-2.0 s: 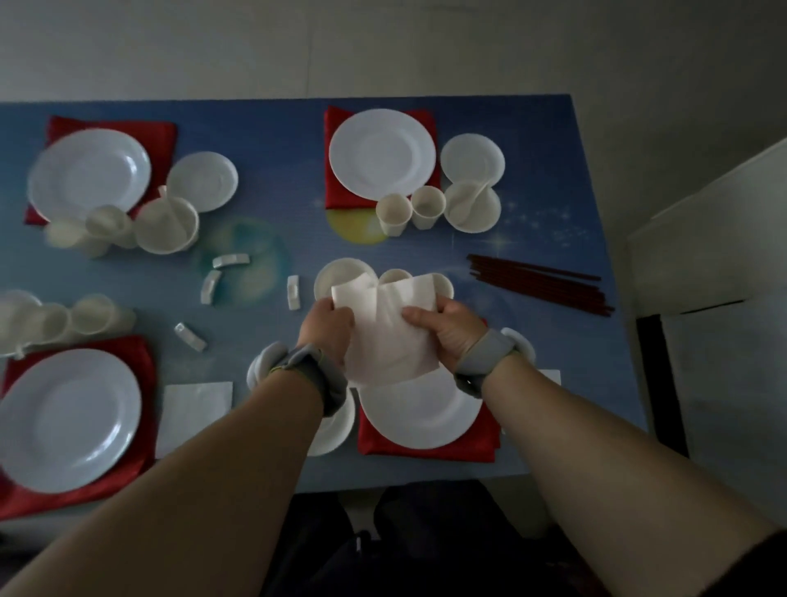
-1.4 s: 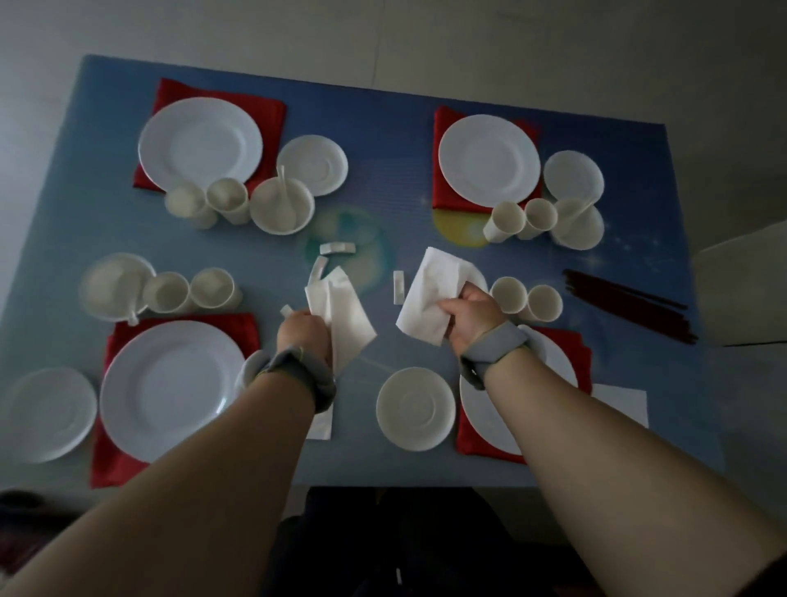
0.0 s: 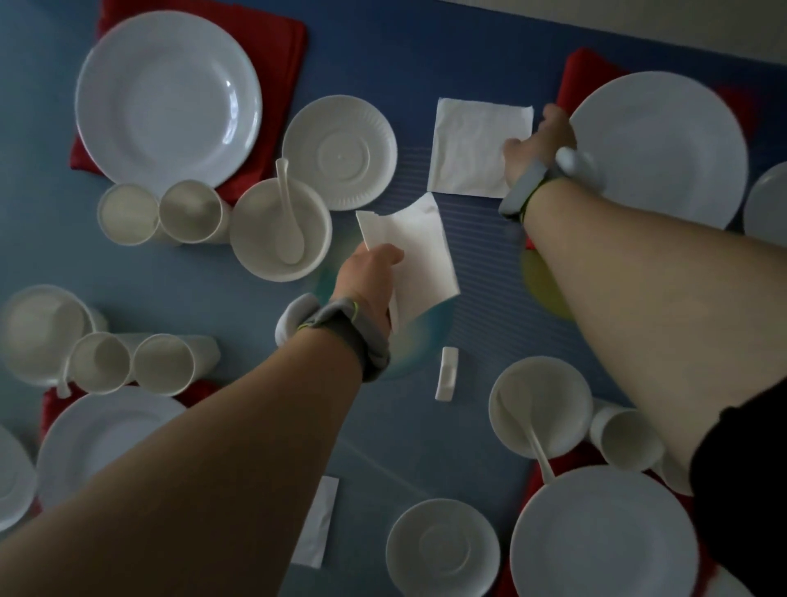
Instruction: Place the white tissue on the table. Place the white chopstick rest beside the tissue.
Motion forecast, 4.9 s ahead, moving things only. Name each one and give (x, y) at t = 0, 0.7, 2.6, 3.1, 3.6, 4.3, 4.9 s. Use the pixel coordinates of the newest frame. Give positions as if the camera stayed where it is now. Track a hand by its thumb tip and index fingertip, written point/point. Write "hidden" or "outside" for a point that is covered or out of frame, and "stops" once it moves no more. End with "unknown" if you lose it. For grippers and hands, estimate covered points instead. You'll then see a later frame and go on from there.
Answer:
white paper tissue: (413, 256) (292, 170) (46, 108) stops
white chopstick rest: (289, 404) (289, 404) (289, 404) (289, 404) (289, 404) (307, 361) (326, 320)
white chopstick rest: (364, 299) (364, 299) (364, 299) (364, 299) (364, 299) (359, 313) (441, 380)
left hand: (398, 255)/(404, 246) (265, 219)/(267, 186) outside outside (248, 410)/(277, 397) (292, 374)/(291, 367) (337, 334)/(319, 320)
right hand: (524, 133)/(540, 122) (296, 167)/(299, 162) (34, 95)/(54, 89) (55, 224)/(54, 217) (326, 361)/(316, 342) (371, 322)/(377, 304) (438, 368)/(458, 378)

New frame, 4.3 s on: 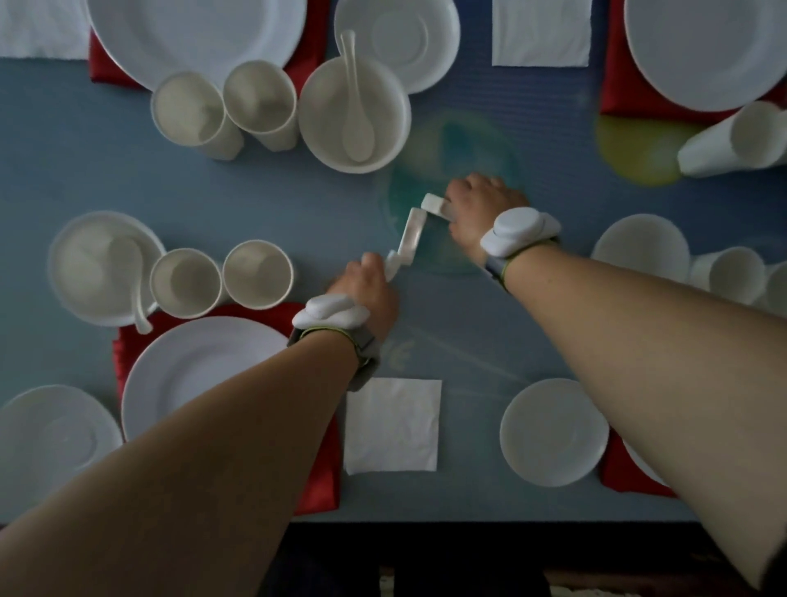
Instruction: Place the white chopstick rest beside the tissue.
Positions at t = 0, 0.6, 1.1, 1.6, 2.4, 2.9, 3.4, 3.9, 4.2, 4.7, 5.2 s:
white chopstick rest: (391, 265) (409, 215) (371, 236) (380, 251) (571, 358) (773, 365) outside outside outside (753, 203) (528, 128)
white chopstick rest: (412, 235) (420, 223) (387, 240) (398, 255) (581, 358) (763, 369) outside outside outside (733, 193) (550, 125)
white chopstick rest: (438, 207) (533, 261) (410, 354) (431, 349) (675, 437) outside outside outside outside outside hidden
white chopstick rest: hidden (537, 242) (389, 354) (383, 352) stops
left hand: (380, 278)/(375, 274) (421, 229)/(401, 216) (392, 247)/(369, 246) (404, 267)/(377, 262) (611, 389)/(562, 371) outside/(752, 366) outside outside outside outside (554, 110)/(566, 140)
right hand: (456, 210)/(454, 195) (531, 247)/(547, 258) (407, 351)/(405, 335) (406, 361)/(424, 319) (662, 437)/(665, 406) outside outside outside outside outside/(781, 202) (571, 136)/(563, 115)

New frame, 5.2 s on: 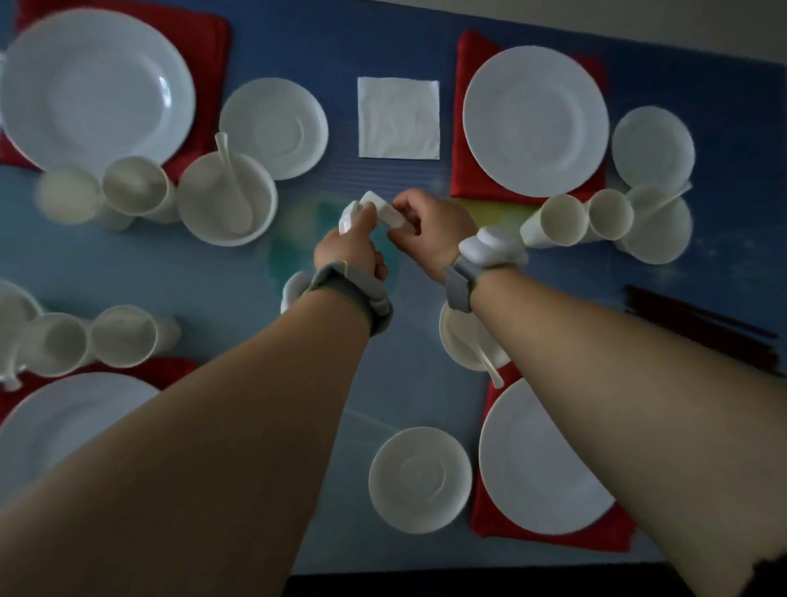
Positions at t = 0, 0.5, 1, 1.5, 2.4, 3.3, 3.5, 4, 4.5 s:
white chopstick rest: (348, 218) (329, 245) (284, 201) (75, 147) outside stops
white chopstick rest: (385, 211) (391, 190) stops
left hand: (371, 204)/(381, 227) (326, 241)/(342, 239) (306, 197)/(309, 196) (75, 150)/(103, 149) outside outside outside (81, 479)/(95, 471) (166, 588)/(192, 556)
right hand: (387, 223)/(387, 206) (404, 186)/(399, 186) (309, 197)/(307, 191) (60, 144)/(89, 131) outside outside (23, 282)/(53, 262) (177, 478)/(193, 458) outside/(235, 576)

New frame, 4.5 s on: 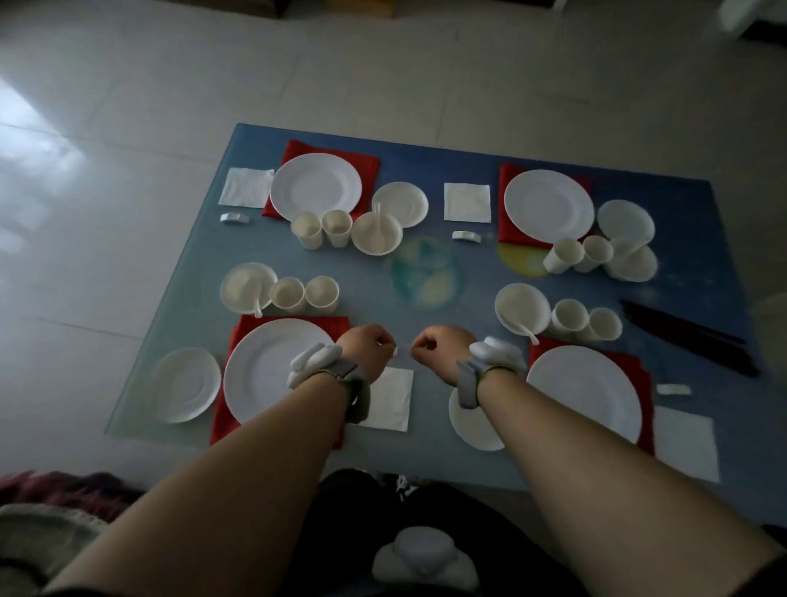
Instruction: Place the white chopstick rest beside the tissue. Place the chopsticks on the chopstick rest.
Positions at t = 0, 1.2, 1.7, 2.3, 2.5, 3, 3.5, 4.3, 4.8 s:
bunch of dark red chopsticks: (689, 336) (689, 336) (689, 336) (689, 336) (689, 336) (677, 336) (668, 346) (662, 349) (672, 350)
left hand: (388, 341)/(390, 344) (504, 320)/(499, 326) (659, 322)/(656, 328) (671, 320)/(668, 327) (663, 324)/(654, 330) (657, 324)/(657, 333) (643, 338)/(637, 347) (636, 363)/(629, 370) (640, 370)/(633, 378)
right hand: (412, 350)/(410, 353) (535, 342)/(529, 348) (666, 349)/(667, 368) (705, 352)/(692, 356) (714, 354)/(707, 350) (680, 339)/(677, 305) (674, 342)/(675, 326) (673, 349)/(677, 334) (683, 346)/(684, 339)

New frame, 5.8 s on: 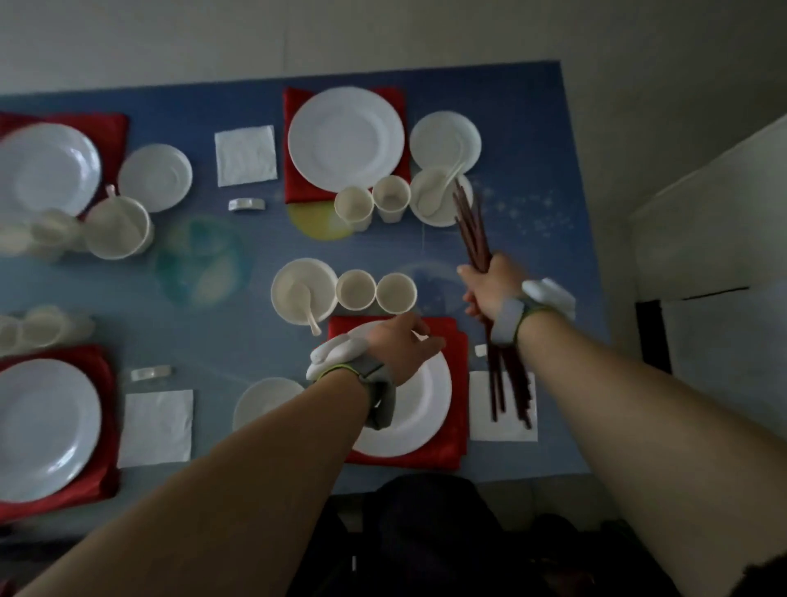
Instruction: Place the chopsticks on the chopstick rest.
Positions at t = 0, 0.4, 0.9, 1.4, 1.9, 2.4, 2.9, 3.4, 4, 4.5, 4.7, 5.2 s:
bunch of dark red chopsticks: (492, 302) (298, 340) (116, 417) (68, 448) (74, 455) (53, 458) (47, 466) (3, 474) outside outside outside outside
pair of dark red chopsticks: hidden hidden hidden hidden hidden hidden hidden (41, 427) (94, 418) (150, 418) stops
left hand: (442, 336)/(426, 333) (321, 345)/(336, 365) (139, 431)/(135, 435) (86, 456)/(94, 462) (100, 467)/(107, 473) (77, 474)/(89, 477) (79, 477)/(82, 479) (49, 473)/(62, 466) outside outside/(3, 419) outside/(7, 418) (1, 420)/(13, 420)
right hand: (462, 262)/(469, 275) (277, 250)/(278, 289) (127, 327)/(114, 357) (65, 383)/(85, 389) (90, 371)/(83, 388) (66, 369)/(65, 383) (71, 402)/(80, 403) (55, 419)/(50, 425) (102, 404)/(95, 411) (142, 408)/(160, 409) stops

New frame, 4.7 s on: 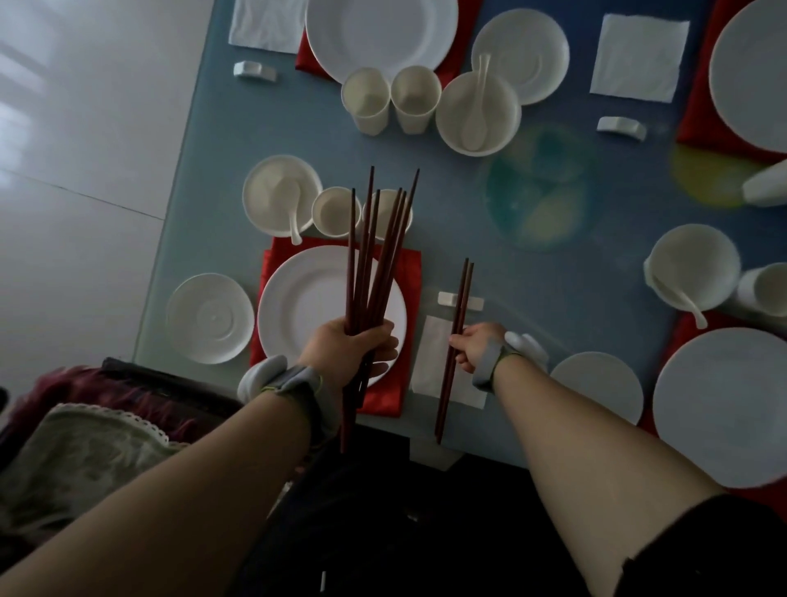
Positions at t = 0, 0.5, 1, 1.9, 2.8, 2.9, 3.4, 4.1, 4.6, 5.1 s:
bunch of dark red chopsticks: (364, 308) (363, 310) (372, 312) (585, 379) outside outside outside outside outside outside
left hand: (388, 323)/(392, 323) (388, 323)/(390, 325) (398, 328)/(400, 329) (630, 398)/(627, 397) outside outside outside outside outside outside
right hand: (449, 337)/(455, 336) (445, 335)/(451, 338) (442, 332)/(451, 341) (596, 337)/(607, 349) outside outside outside outside outside outside

